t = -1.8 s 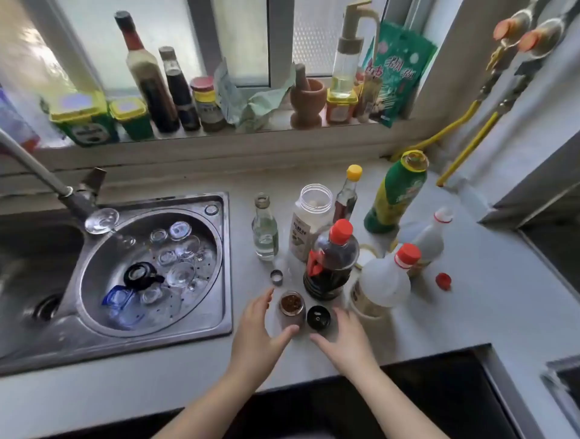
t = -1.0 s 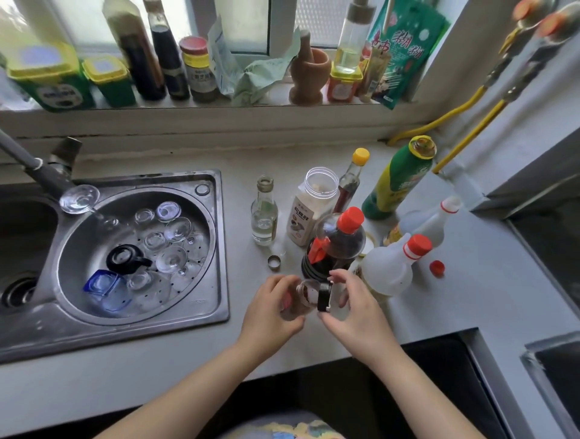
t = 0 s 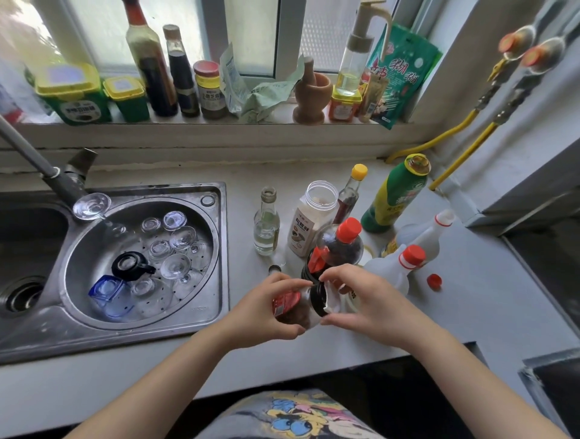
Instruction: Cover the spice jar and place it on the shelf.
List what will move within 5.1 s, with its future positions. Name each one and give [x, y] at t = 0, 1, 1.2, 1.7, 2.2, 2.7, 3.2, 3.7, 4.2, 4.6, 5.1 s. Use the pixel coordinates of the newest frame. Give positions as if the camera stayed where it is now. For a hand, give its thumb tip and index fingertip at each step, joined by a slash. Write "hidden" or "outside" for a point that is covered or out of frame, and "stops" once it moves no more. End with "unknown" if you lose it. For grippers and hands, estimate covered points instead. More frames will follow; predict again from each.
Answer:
glass spice jar with red label: [295, 306] [298, 299] [296, 303] [296, 304] [296, 307] [301, 310] [302, 313] [310, 326] [290, 326] [288, 320] [293, 325]
black and white spice jar lid: [323, 298] [331, 290] [329, 294] [330, 297] [329, 299] [330, 306] [332, 313] [343, 326] [323, 331] [318, 319] [325, 324]
left hand: [304, 329]/[314, 283] [305, 321]/[314, 275] [303, 326]/[313, 280] [304, 325]/[315, 281] [304, 330]/[314, 285] [310, 332]/[314, 285] [313, 338]/[318, 290] [317, 352]/[327, 301] [299, 352]/[310, 301] [298, 348]/[306, 301] [304, 354]/[314, 302]
right hand: [320, 321]/[318, 277] [320, 305]/[335, 292] [315, 303]/[338, 301] [324, 305]/[325, 269] [318, 311]/[333, 300] [317, 284]/[344, 322] [327, 296]/[345, 320] [331, 328]/[349, 326] [305, 342]/[321, 309] [299, 334]/[316, 287] [306, 336]/[322, 297]

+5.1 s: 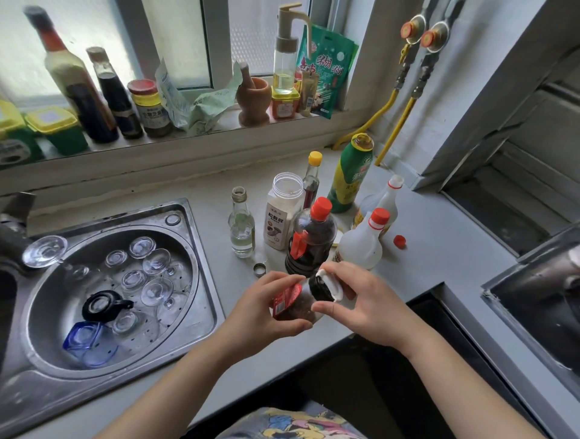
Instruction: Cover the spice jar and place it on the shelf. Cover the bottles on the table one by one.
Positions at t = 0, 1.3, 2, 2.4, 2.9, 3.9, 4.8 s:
glass spice jar with red label: [295, 301] outside outside outside outside hidden hidden
black and white spice jar lid: [325, 286] outside outside outside outside hidden hidden
small red bottle cap: [400, 242] [400, 242] [400, 242] [400, 242] [400, 242] [395, 244] [402, 175]
left hand: [312, 324]/[308, 278] outside/[574, 141] outside [559, 97]/[576, 77] [536, 128]/[532, 122] [419, 262]/[407, 259] [394, 201]/[385, 189]
right hand: [311, 305]/[315, 270] outside outside outside [571, 94]/outside [399, 246]/[394, 230] [408, 179]/[402, 166]

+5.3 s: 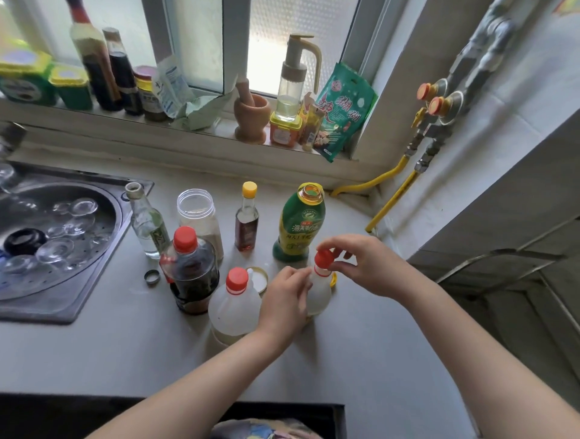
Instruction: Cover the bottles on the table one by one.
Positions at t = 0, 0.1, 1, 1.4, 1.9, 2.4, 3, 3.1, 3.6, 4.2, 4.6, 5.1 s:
small red bottle cap: [324, 259] [326, 261] [320, 264] [318, 262] [314, 263] [315, 264] [320, 269] [323, 270] [366, 269] [373, 275] stops
translucent bottle with yellow label: [316, 291] [317, 293] [315, 297] [314, 298] [311, 299] [311, 299] [311, 305] [312, 306] [351, 304] [356, 298] stops
left hand: [309, 279]/[315, 263] [311, 279]/[316, 263] [310, 282]/[316, 263] [308, 280]/[318, 263] [305, 276]/[314, 269] [311, 280]/[315, 270] [315, 285]/[312, 277] [319, 286]/[316, 277] [346, 294]/[355, 273] [261, 306]/[249, 294] [241, 303]/[234, 282] [238, 306]/[233, 289]
right hand: [328, 264]/[317, 249] [332, 265]/[318, 251] [315, 270]/[308, 254] [306, 263]/[320, 255] [299, 261]/[318, 253] [304, 270]/[318, 261] [307, 268]/[322, 269] [309, 268]/[326, 271] [354, 269]/[363, 270] [265, 273]/[273, 253] [227, 289]/[221, 271] [203, 273]/[251, 288]

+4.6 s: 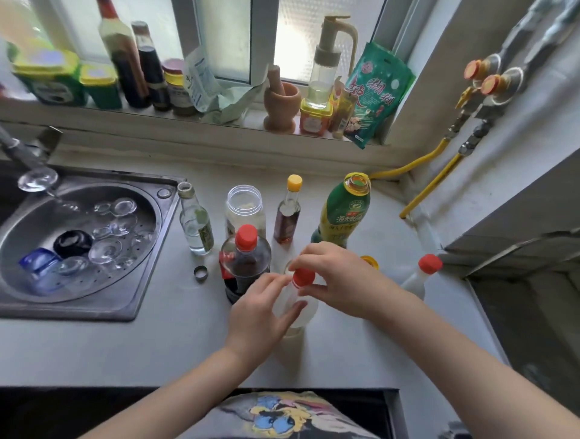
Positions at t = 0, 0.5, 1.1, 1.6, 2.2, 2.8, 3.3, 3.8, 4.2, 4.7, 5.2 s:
large translucent white jug: [296, 308] [300, 305] [300, 305] [301, 304] [302, 304] [293, 304] [344, 304] [360, 306] [350, 312] stops
red cap of white jug: [304, 276] [302, 274] [303, 276] [303, 273] [305, 273] [302, 274] [366, 276] [387, 279] stops
left hand: [307, 298]/[295, 277] [302, 300]/[293, 284] [300, 297]/[293, 281] [300, 296]/[293, 285] [301, 297]/[292, 285] [303, 320]/[291, 271] [356, 323]/[343, 277] [370, 320]/[357, 279] [295, 293]/[301, 298] [256, 266]/[227, 231] [246, 269]/[246, 230]
right hand: [295, 285]/[285, 267] [273, 270]/[317, 282] [292, 283]/[307, 269] [290, 260]/[314, 277] [288, 263]/[314, 272] [284, 279]/[295, 265] [353, 278]/[361, 266] [370, 277]/[378, 270] [312, 266]/[316, 247] [231, 243]/[248, 223] [248, 242]/[235, 224]

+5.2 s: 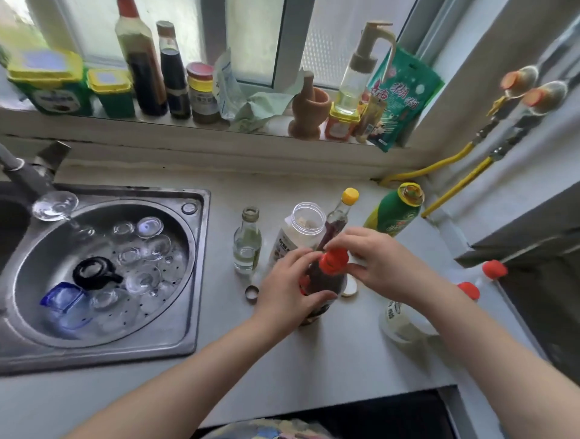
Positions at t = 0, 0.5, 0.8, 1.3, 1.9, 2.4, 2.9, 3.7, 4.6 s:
right hand: [337, 267]/[322, 249] [323, 269]/[334, 252] [311, 252]/[357, 261] [315, 258]/[338, 249] [316, 265]/[343, 258] [316, 248]/[352, 260] [321, 240]/[350, 262] [320, 259]/[345, 254] [311, 259]/[346, 263]

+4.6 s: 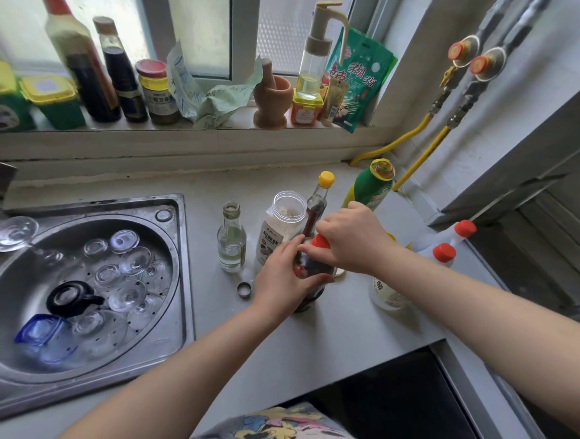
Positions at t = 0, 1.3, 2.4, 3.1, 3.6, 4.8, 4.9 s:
large dark soy sauce bottle: [313, 269] [311, 276] [316, 273] [389, 269] [419, 261] [300, 228] [300, 228]
red cap of soy sauce bottle: [321, 243] [320, 246] [320, 242] [390, 252] [415, 250] [385, 247] [385, 247]
small metal bottle cap: [244, 290] [244, 290] [244, 290] [244, 290] [244, 290] [251, 204] [235, 198]
left hand: [333, 275]/[305, 232] [332, 277]/[308, 236] [335, 276]/[308, 232] [348, 288]/[341, 253] [376, 285]/[365, 252] [236, 243]/[217, 210] [241, 234]/[222, 203]
right hand: [299, 245]/[333, 243] [318, 252]/[335, 242] [309, 235]/[334, 248] [363, 261]/[374, 254] [386, 263]/[397, 254] [245, 215]/[251, 203] [230, 207]/[235, 193]

